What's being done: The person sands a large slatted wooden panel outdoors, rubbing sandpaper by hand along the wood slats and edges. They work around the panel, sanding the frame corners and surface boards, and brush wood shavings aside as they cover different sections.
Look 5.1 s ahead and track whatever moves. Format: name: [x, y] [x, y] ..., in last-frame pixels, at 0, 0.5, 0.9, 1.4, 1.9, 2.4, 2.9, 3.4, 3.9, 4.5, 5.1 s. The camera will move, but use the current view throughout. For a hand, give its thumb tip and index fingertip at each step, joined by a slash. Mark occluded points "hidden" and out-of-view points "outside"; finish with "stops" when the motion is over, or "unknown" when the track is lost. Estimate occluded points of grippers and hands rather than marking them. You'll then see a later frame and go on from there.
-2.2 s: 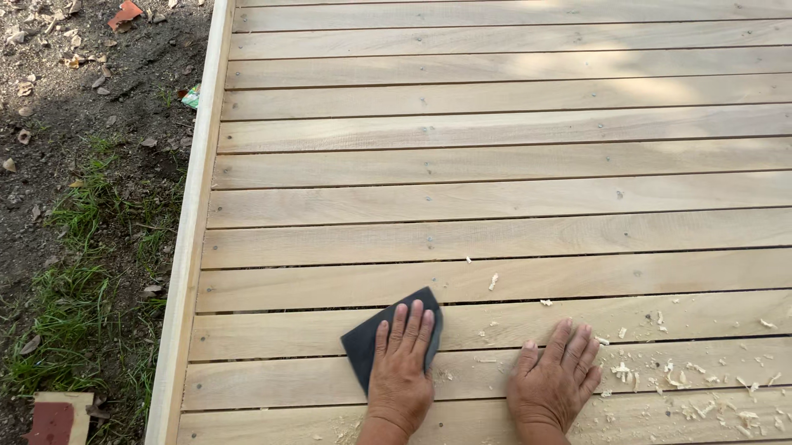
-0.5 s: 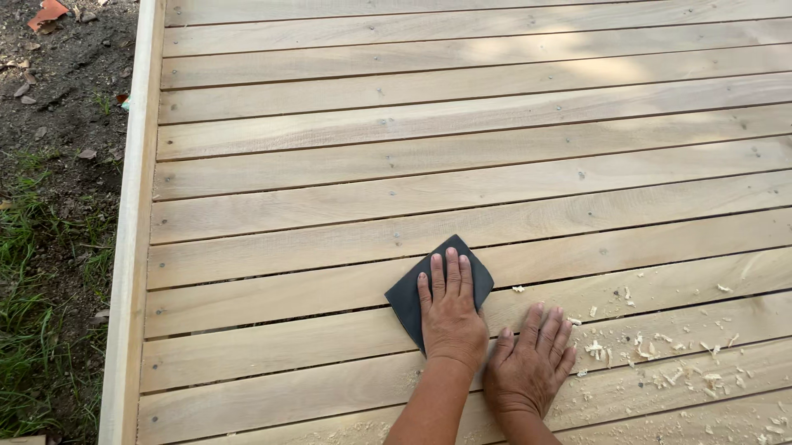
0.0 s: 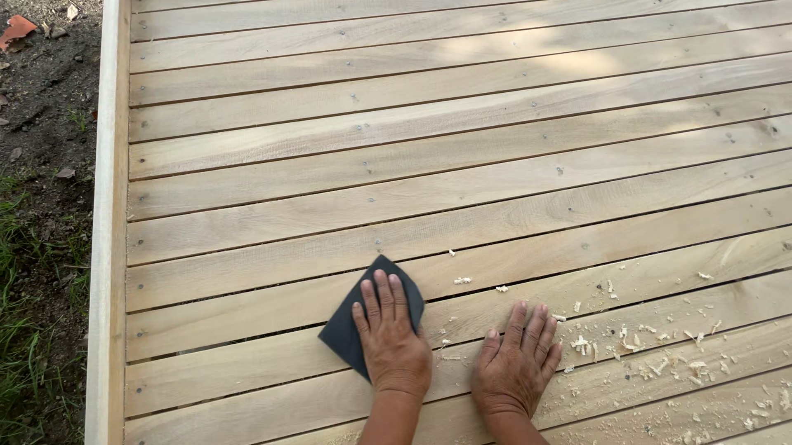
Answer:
dark gray sandpaper sheet: [371, 316] [234, 382] [259, 375] [254, 388] outside [164, 440] [163, 407] [199, 433] outside [276, 431] [296, 420]
left hand: [415, 326]/[389, 280] [285, 345]/[242, 327] [308, 354]/[273, 327] [301, 349]/[254, 338] [220, 420]/[166, 420] [212, 398]/[161, 394] [213, 365]/[163, 359] [248, 394]/[201, 383] [305, 443]/[257, 440] [321, 393]/[277, 378] [344, 386]/[294, 370]
right hand: [492, 331]/[527, 302] [495, 329]/[527, 300] [494, 323]/[527, 295] [498, 318]/[532, 288] [499, 318]/[534, 289] [500, 319]/[535, 288] [500, 319]/[536, 290] [499, 319]/[534, 289] [499, 315]/[535, 285] [495, 309]/[532, 279] [495, 308]/[531, 278]

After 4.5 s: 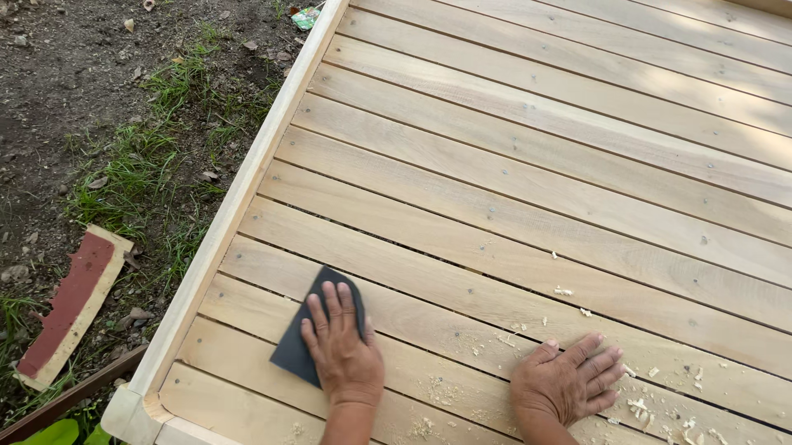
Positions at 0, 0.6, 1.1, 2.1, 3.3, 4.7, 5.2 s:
dark gray sandpaper sheet: [318, 325] [337, 326] [248, 317] [370, 340] [252, 272] [220, 370] [254, 403]
left hand: [365, 319]/[339, 285] [386, 325]/[356, 286] [306, 298]/[269, 269] [418, 355]/[401, 304] [301, 262]/[268, 232] [267, 344]/[221, 328] [284, 360]/[228, 371]
right hand: [551, 342]/[604, 337] [551, 342]/[603, 336] [555, 341]/[608, 335] [560, 336]/[614, 331] [462, 288]/[499, 256] [458, 284]/[496, 252] [446, 281]/[487, 248]

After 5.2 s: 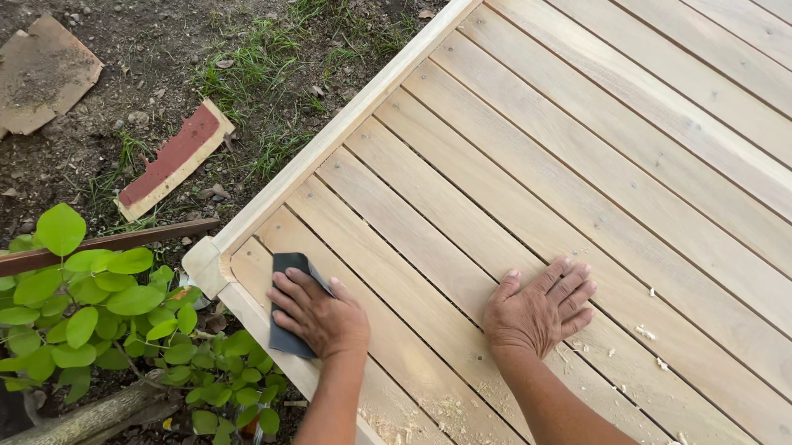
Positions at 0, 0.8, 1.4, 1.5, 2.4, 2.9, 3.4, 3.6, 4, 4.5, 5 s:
dark gray sandpaper sheet: [297, 304] [289, 288] [299, 292] [336, 327] [294, 294] [330, 319] [406, 396] [404, 395] [358, 370] [327, 305] [374, 253]
left hand: [333, 279]/[285, 268] [326, 265]/[280, 254] [341, 273]/[305, 251] [380, 309]/[340, 284] [333, 270]/[291, 254] [381, 308]/[322, 286] [451, 380]/[404, 349] [442, 373]/[395, 342] [401, 339]/[338, 331] [369, 293]/[329, 260] [412, 278]/[407, 222]
right hand: [512, 272]/[569, 258] [519, 269]/[579, 256] [521, 267]/[581, 254] [522, 268]/[581, 254] [521, 269]/[580, 255] [520, 271]/[580, 257] [518, 273]/[579, 258] [519, 274]/[580, 260] [519, 273]/[578, 259] [519, 275]/[577, 260] [507, 282]/[546, 248]

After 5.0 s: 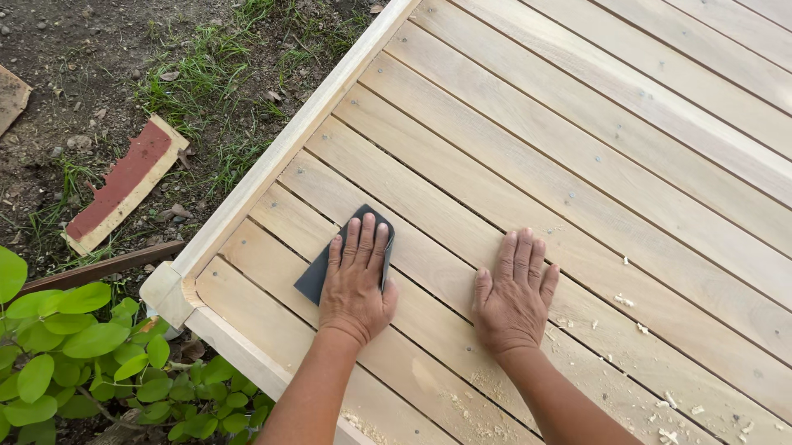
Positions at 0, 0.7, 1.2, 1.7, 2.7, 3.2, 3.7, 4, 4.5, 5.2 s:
dark gray sandpaper sheet: [349, 257] [433, 240] [409, 210] [418, 230] [554, 278] [587, 313] [583, 293] [476, 246] [533, 296] [525, 298]
left hand: [391, 278]/[379, 222] [479, 252]/[458, 205] [453, 215]/[433, 174] [457, 252]/[460, 206] [576, 316]/[599, 269] [609, 360]/[633, 313] [612, 325]/[622, 277] [522, 260]/[510, 213] [564, 326]/[574, 279] [565, 308]/[562, 264]
right hand: [484, 270]/[518, 232] [667, 361]/[725, 362] [648, 368]/[708, 369] [643, 371]/[705, 373] [638, 373]/[699, 375] [636, 368]/[697, 371] [623, 358]/[682, 359] [735, 431]/outside [721, 430]/[777, 435] [711, 422]/[773, 430]

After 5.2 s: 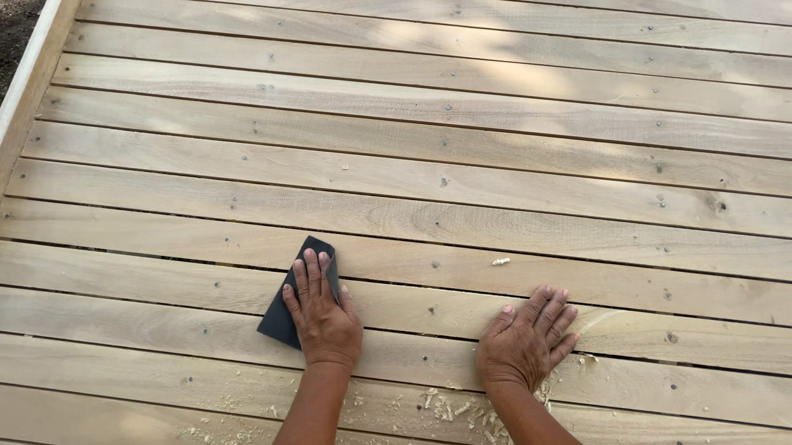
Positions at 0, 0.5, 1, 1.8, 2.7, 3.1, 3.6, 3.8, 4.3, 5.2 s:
dark gray sandpaper sheet: [299, 293] [273, 290] [282, 283] [283, 282] [369, 336] [270, 335] [78, 380] [216, 382] [145, 374] [224, 325]
left hand: [345, 281]/[319, 247] [323, 284]/[299, 250] [322, 286]/[305, 246] [332, 266]/[291, 240] [409, 362]/[398, 309] [326, 325]/[284, 295] [156, 343]/[108, 321] [275, 368]/[232, 338] [210, 348]/[163, 322] [279, 307]/[235, 282]
right hand: [507, 307]/[551, 287] [510, 307]/[553, 287] [511, 309]/[555, 288] [521, 306]/[566, 284] [541, 305]/[584, 285] [542, 303]/[586, 281] [545, 296]/[590, 277] [530, 289]/[575, 267] [509, 332]/[557, 305] [504, 337]/[553, 314]

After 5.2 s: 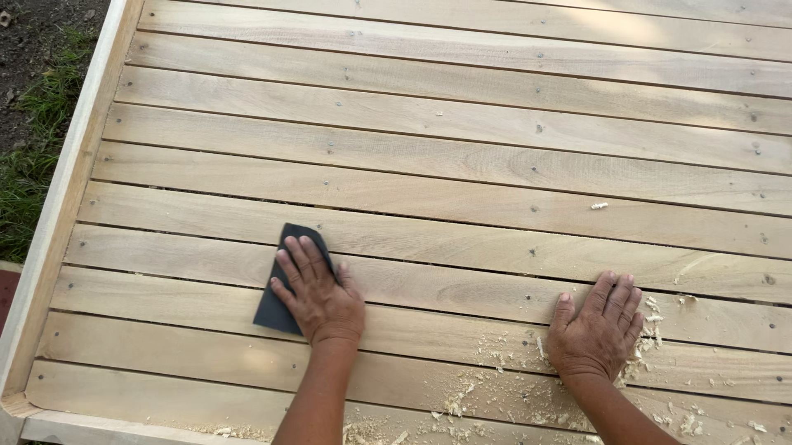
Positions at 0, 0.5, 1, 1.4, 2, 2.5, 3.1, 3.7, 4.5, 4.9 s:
dark gray sandpaper sheet: [292, 279] [329, 231] [431, 282] [458, 299] [286, 317] [288, 315] [392, 308] [158, 230] [175, 264] [151, 250]
left hand: [342, 264]/[301, 238] [385, 236]/[362, 196] [469, 311]/[466, 259] [501, 324]/[478, 267] [334, 297]/[289, 274] [338, 310]/[306, 274] [435, 330]/[416, 276] [214, 215]/[175, 192] [198, 273]/[182, 252] [136, 270]/[151, 266]
right hand: [565, 294]/[615, 270] [565, 296]/[614, 272] [565, 298]/[614, 275] [567, 298]/[616, 276] [568, 295]/[617, 273] [568, 292]/[620, 269] [591, 294]/[640, 273] [411, 273]/[448, 244] [193, 260]/[179, 221] [177, 245]/[162, 236]

